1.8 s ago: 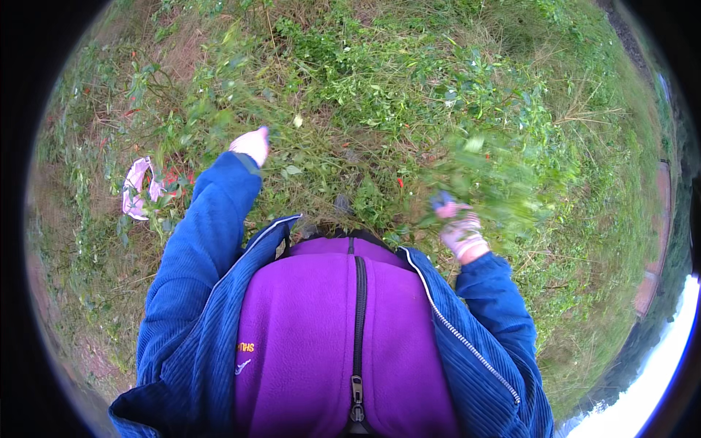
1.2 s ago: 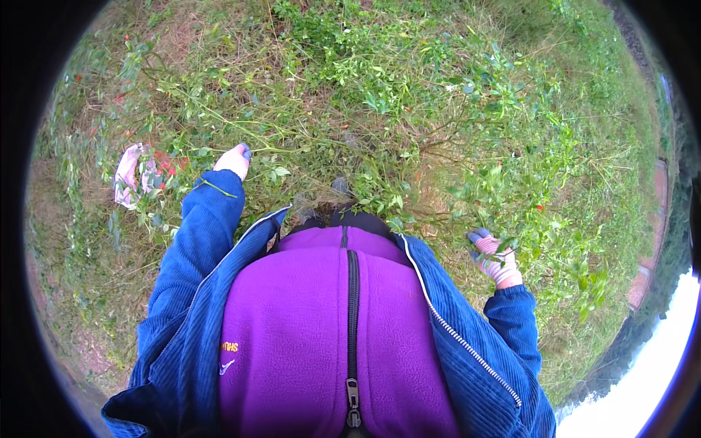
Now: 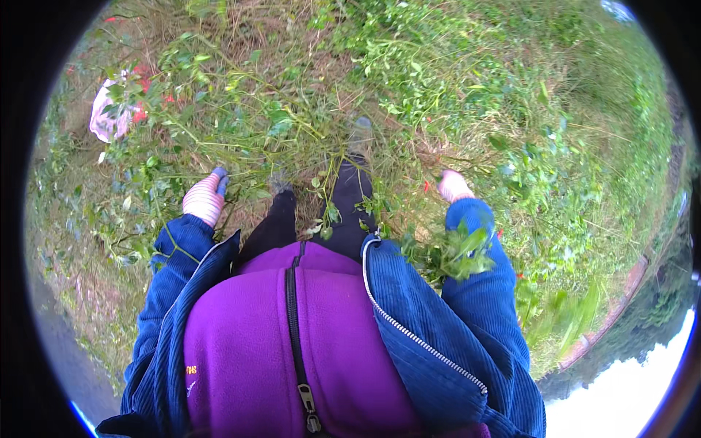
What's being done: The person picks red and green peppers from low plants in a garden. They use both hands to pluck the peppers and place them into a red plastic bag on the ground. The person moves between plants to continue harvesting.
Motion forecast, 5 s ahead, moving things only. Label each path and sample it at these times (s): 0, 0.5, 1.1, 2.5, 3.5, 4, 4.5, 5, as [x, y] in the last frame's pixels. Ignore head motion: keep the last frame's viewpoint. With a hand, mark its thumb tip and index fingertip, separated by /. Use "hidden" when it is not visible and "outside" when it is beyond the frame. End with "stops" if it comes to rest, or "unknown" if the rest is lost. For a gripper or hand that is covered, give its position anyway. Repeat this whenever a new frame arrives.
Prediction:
handful of red and green peppers: hidden [425, 189] [481, 104] [236, 169] [228, 191] [225, 192] [258, 171] [259, 180]
left hand: [223, 180]/[222, 174] [214, 196]/[212, 190] [248, 194]/[252, 174] [225, 119]/[233, 127] [214, 145]/[224, 137] [217, 153]/[232, 150] [271, 162]/[281, 174] [251, 157]/[257, 167]
right hand: [439, 184]/[441, 178] [418, 191]/[420, 191] [468, 114]/[463, 90] [365, 213]/[331, 160] [250, 224]/[239, 211] [301, 51]/[288, 36] [264, 125]/[260, 105] [272, 133]/[267, 114]

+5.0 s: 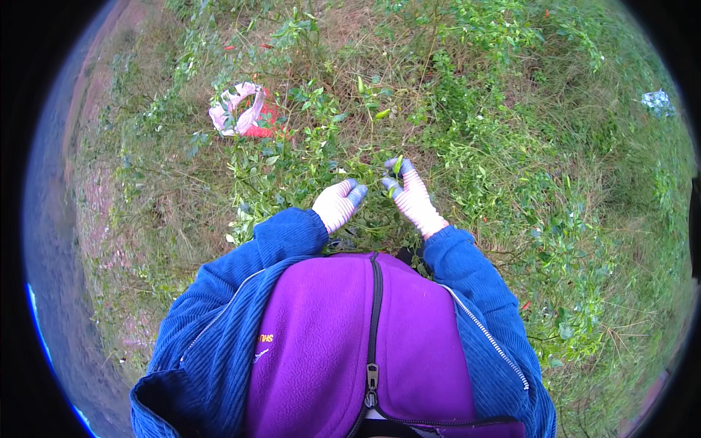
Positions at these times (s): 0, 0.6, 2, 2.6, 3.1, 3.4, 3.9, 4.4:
handful of red and green peppers: [369, 206] [369, 212] [360, 218] [361, 209] [372, 219] [370, 210] [367, 196] [360, 193]
left hand: [367, 190]/[366, 200] [376, 190]/[381, 209] [374, 193]/[380, 202] [372, 182]/[377, 186] [384, 208]/[386, 216] [390, 230]/[395, 241] [362, 168]/[384, 171] [354, 168]/[384, 162]
right hand: [383, 182]/[385, 168] [385, 185]/[383, 176] [403, 180]/[404, 167] [385, 197]/[383, 189] [387, 197]/[384, 194] [399, 189]/[401, 193] [392, 200]/[393, 187] [395, 185]/[389, 175]

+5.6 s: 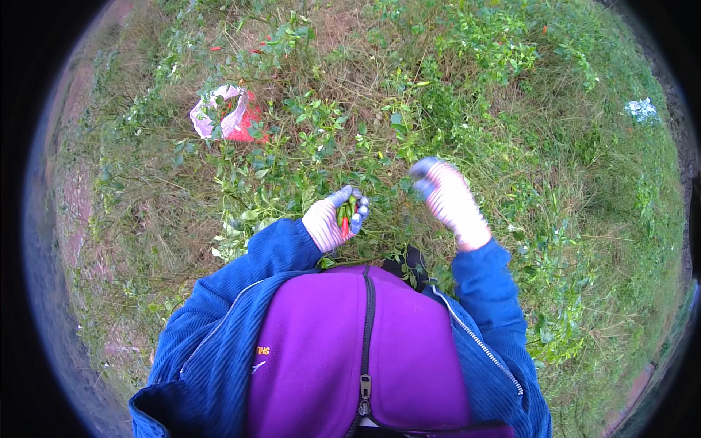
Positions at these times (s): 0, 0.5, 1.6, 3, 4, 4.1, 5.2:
handful of red and green peppers: [346, 214] [338, 224] [346, 212] [335, 237] [359, 234] [358, 235] [176, 150]
left hand: [349, 187]/[358, 193] [349, 196]/[357, 198] [356, 181]/[360, 185] [350, 213]/[360, 222] [373, 240]/[375, 240] [373, 244]/[376, 241] [150, 152]/[169, 142]
right hand: [421, 186]/[417, 177] [394, 174]/[389, 160] [415, 215]/[401, 190] [388, 203]/[384, 192] [405, 199]/[403, 181] [410, 194]/[409, 176] [391, 236]/[389, 214]

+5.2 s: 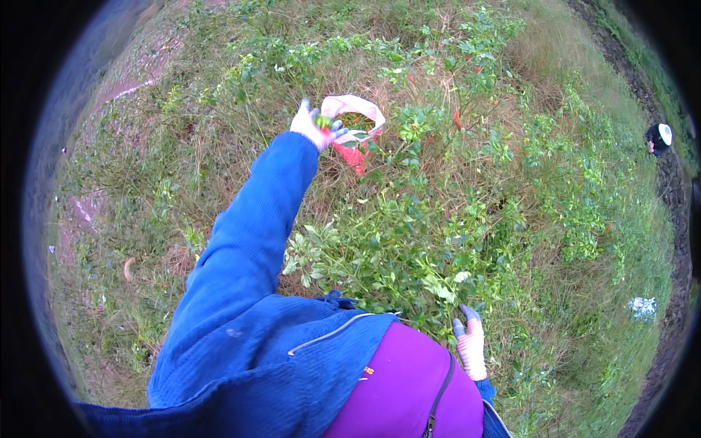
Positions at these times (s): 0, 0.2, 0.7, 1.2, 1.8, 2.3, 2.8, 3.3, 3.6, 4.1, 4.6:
handful of red and green peppers: hidden hidden hidden hidden hidden hidden [478, 411] [475, 417] [478, 413] [473, 405] [469, 398]
left hand: [306, 103]/[321, 111] [308, 89]/[306, 104] [439, 342]/[456, 338] [436, 336]/[451, 331] [440, 416]/[445, 411] [429, 408]/[425, 404] [479, 416]/[472, 414] [486, 418]/[471, 425] [484, 418]/[472, 423] [463, 418]/[452, 414] [473, 404]/[470, 407]
right hand: [455, 323]/[463, 307] [465, 328]/[470, 314] [471, 367]/[476, 362] [411, 424]/[422, 418] outside outside outside outside [476, 434]/[493, 429] outside outside

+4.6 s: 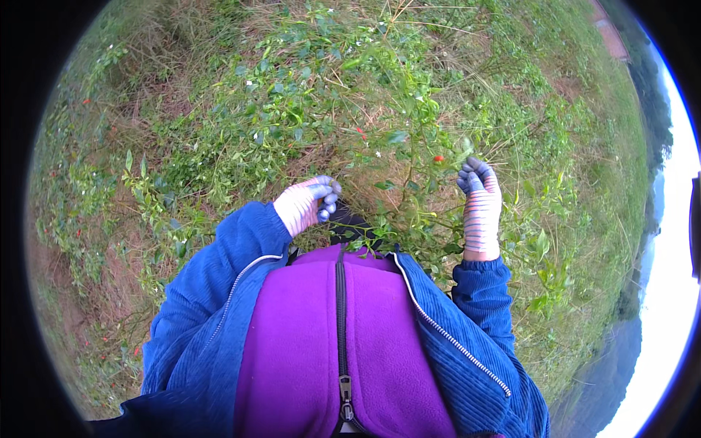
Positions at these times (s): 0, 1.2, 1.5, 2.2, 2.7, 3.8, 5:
handful of red and green peppers: [322, 203] [340, 197] hidden hidden hidden [350, 193] hidden
left hand: [331, 187]/[338, 187] [352, 173]/[359, 183] [409, 161]/[405, 155] [390, 182]/[386, 189] [372, 184]/[365, 180] [355, 172]/[363, 182] [380, 184]/[381, 182]
right hand: [472, 170]/[469, 160] [397, 208]/[393, 196] [441, 190]/[447, 173] [422, 194]/[416, 178] [398, 199]/[389, 185] [455, 180]/[454, 161] [387, 178]/[390, 170]

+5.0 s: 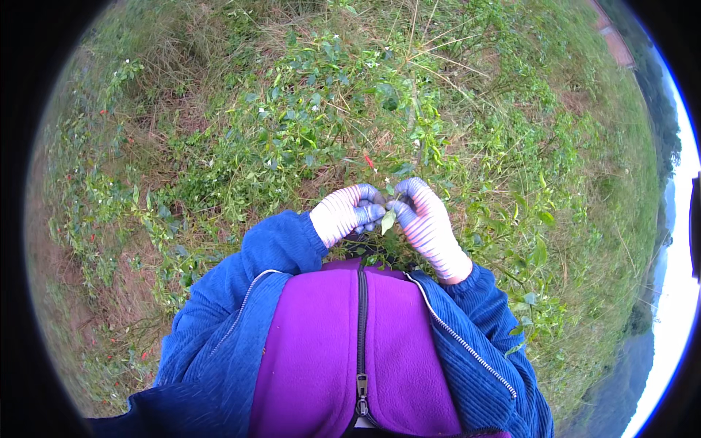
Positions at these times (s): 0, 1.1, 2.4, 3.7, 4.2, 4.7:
handful of red and green peppers: hidden hidden [325, 225] hidden [334, 251] [322, 235]
red chili pepper: [369, 161] [369, 161] [339, 218] hidden hidden hidden
left hand: [384, 211]/[386, 208] [335, 176]/[340, 178] [321, 185]/[354, 225] [358, 192]/[351, 210] [356, 241]/[353, 259] [330, 217]/[339, 213]
right hand: [392, 205]/[395, 197] [400, 209]/[385, 195] [343, 196]/[341, 202] [361, 203]/[359, 198] [375, 205]/[363, 195] [409, 208]/[400, 206]

